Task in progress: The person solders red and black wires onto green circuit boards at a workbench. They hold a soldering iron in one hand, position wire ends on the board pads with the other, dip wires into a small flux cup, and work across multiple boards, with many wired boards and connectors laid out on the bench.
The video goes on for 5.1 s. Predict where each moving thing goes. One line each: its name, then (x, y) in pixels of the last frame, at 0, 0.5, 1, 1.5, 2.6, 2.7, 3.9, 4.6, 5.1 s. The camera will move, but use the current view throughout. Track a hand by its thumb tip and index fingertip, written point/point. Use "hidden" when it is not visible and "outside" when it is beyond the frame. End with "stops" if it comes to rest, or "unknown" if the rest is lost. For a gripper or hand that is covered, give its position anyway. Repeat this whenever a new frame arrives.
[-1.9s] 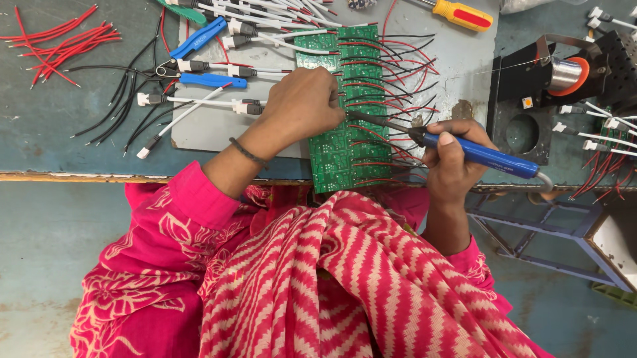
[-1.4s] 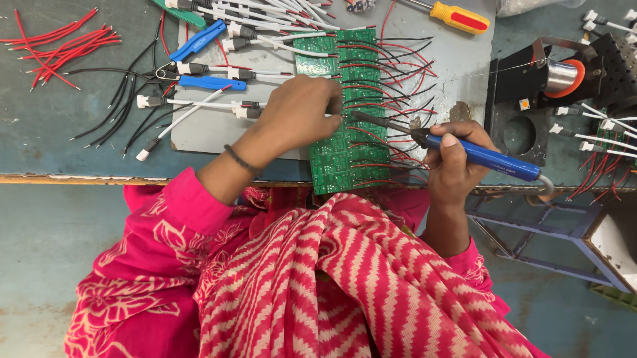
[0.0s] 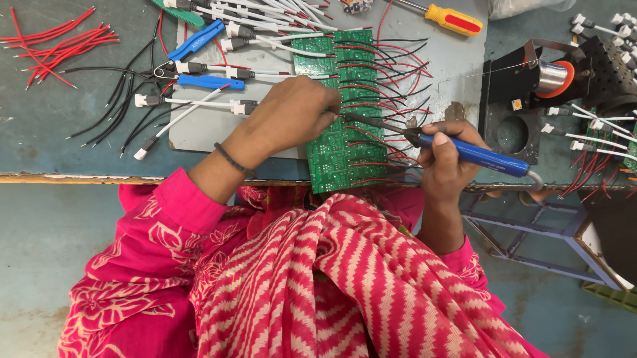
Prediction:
blue soldering iron: (446, 144) (445, 143) (450, 143) (446, 142) (453, 150) (448, 150) (426, 145) (448, 140) (445, 136)
white cable with grey connector: (251, 107) (251, 102) (256, 91) (258, 88) (252, 90) (250, 93) (249, 100) (251, 97) (253, 97)
left hand: (333, 117)/(332, 111) (332, 116)/(333, 109) (330, 112)/(335, 107) (329, 111)/(335, 108) (325, 112)/(327, 106) (324, 112)/(324, 106) (325, 104)/(323, 101) (326, 102)/(324, 99) (327, 99)/(324, 97)
right hand: (442, 135)/(434, 131) (441, 135)/(434, 130) (447, 134)/(439, 130) (443, 134)/(435, 130) (449, 141)/(441, 137) (444, 141)/(436, 136) (410, 135)/(405, 134) (445, 128)/(436, 126) (442, 125)/(432, 122)

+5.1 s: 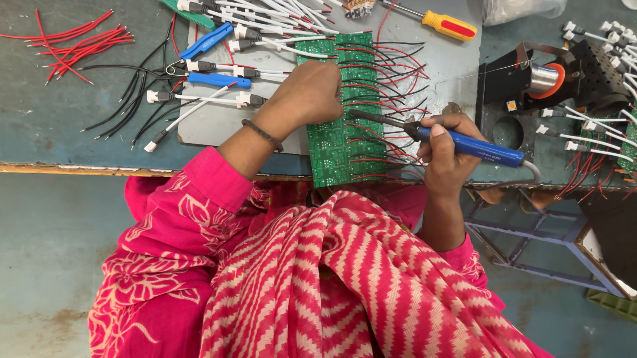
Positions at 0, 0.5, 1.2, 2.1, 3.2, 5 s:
blue soldering iron: (443, 137) (439, 137) (448, 141) (468, 157) (472, 155) (501, 175)
white cable with grey connector: (258, 100) (259, 102) (259, 101) (250, 95) (253, 105) (270, 110)
right hand: (440, 127)/(431, 124) (435, 128)/(427, 125) (445, 131)/(437, 128) (470, 147)/(463, 143) (477, 148)/(472, 144) (513, 170)/(505, 158)

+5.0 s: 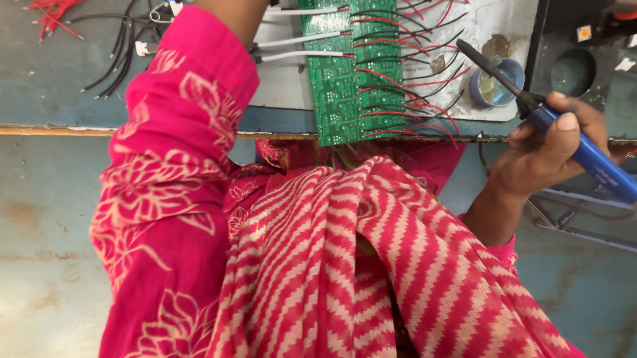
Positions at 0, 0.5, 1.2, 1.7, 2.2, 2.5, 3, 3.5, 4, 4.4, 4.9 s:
blue soldering iron: (557, 127) (553, 137) (532, 114) (495, 122) (494, 110) (497, 113) (501, 101) (493, 101) (479, 107) (476, 108) (497, 111)
small blue flux cup: (497, 83) (497, 83) (497, 83) (497, 83) (497, 83) (497, 83) (497, 83) (488, 87) (480, 91) stops
white cable with grey connector: hidden hidden (362, 59) (367, 103) (368, 108) (378, 106) (367, 77) (370, 66) (373, 71) (373, 71) (376, 93)
right hand: (574, 121)/(566, 106) (566, 129)/(559, 113) (473, 127)/(523, 121) (440, 130)/(494, 124) (428, 132)/(486, 120) (432, 136)/(492, 123) (421, 116)/(486, 105) (421, 106)/(482, 100) (418, 108)/(470, 109) (418, 108)/(467, 110) (422, 112)/(490, 112)

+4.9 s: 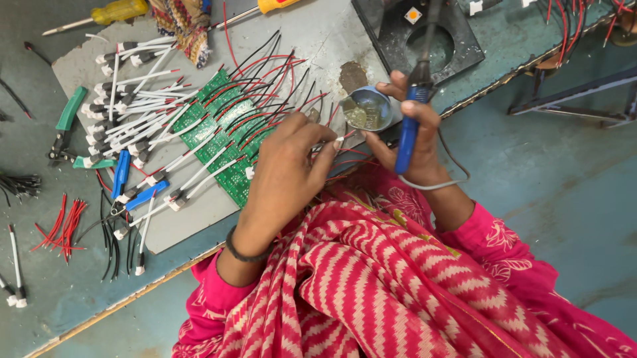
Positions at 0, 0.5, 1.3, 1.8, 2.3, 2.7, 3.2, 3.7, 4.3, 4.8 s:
blue soldering iron: (417, 96) (440, 94) (441, 88) (440, 90) (458, 61) (464, 59) (490, 74) (502, 44) (462, 68) (456, 67)
small blue flux cup: (367, 109) (363, 130) (354, 131) (351, 134) (376, 97) (367, 96) stops
white cable with grey connector: (296, 156) (290, 171) (285, 173) (295, 172) (219, 189) (243, 196) (208, 214) (231, 208) (241, 209) (240, 210)
left hand: (334, 145)/(330, 139) (323, 163)/(323, 155) (325, 165)/(323, 155) (321, 161)/(318, 155) (245, 168)/(240, 164) (259, 178)/(254, 171) (220, 200)/(215, 195) (239, 192)/(234, 188) (251, 191)/(245, 185) (251, 191)/(244, 184)
right hand: (362, 130)/(404, 106) (370, 149)/(429, 112) (371, 148)/(433, 102) (372, 148)/(432, 105) (394, 109)/(444, 73) (404, 104)/(451, 68) (502, 90)/(508, 50) (552, 35)/(520, 31) (479, 57)/(462, 50) (469, 54)/(453, 48)

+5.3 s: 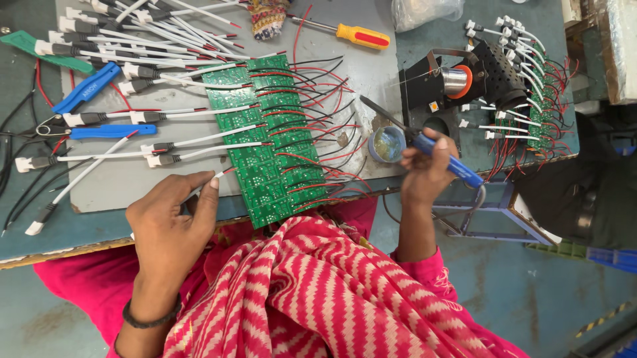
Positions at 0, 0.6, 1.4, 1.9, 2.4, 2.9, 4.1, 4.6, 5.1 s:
blue soldering iron: (425, 144) (433, 140) (435, 159) (428, 166) (425, 168) (427, 173) (392, 176) (387, 177) (396, 173)
white cable with grey connector: (187, 201) (186, 200) (228, 181) (226, 183) (224, 192) (228, 196) (241, 196) stops
left hand: (213, 183)/(208, 173) (211, 183)/(205, 174) (262, 167)/(259, 161) (254, 162)/(253, 156) (252, 169)/(250, 165) (263, 177)/(259, 172) (274, 173)/(269, 172) stops
right hand: (445, 143)/(430, 133) (458, 143)/(446, 137) (465, 153)/(440, 155) (459, 160)/(433, 165) (456, 166)/(429, 163) (456, 170)/(429, 169) (409, 171)/(390, 166) (401, 170)/(382, 163) (410, 167)/(392, 163)

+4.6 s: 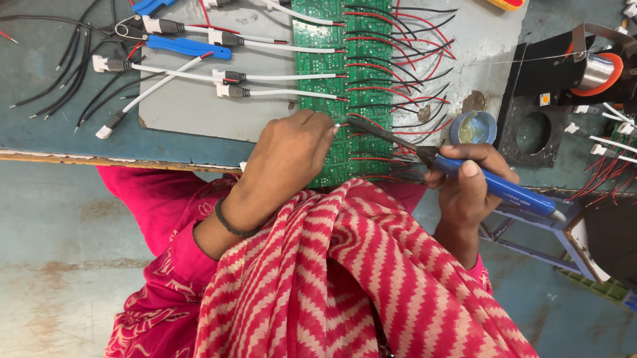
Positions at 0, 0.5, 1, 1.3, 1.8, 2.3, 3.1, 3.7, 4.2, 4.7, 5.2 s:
blue soldering iron: (453, 166) (468, 166) (461, 167) (457, 169) (449, 182) (507, 170) (517, 126) (527, 125) (533, 131) (535, 145) (527, 143)
white cable with grey connector: (294, 145) (295, 146) (294, 145) (291, 141) (288, 136) (285, 136) (274, 134) stops
left hand: (333, 131)/(327, 129) (334, 132)/(326, 132) (334, 131)/(325, 131) (333, 128)/(325, 127) (331, 124)/(322, 125) (328, 127)/(320, 124) (316, 127)/(309, 124) stops
right hand: (472, 163)/(451, 150) (489, 164)/(465, 152) (480, 164)/(457, 155) (474, 165)/(454, 151) (453, 175)/(441, 164) (543, 174)/(520, 162) (526, 118)/(517, 113) (538, 115)/(531, 111) (548, 123)/(538, 118) (547, 135)/(539, 132) (540, 134)/(529, 130)

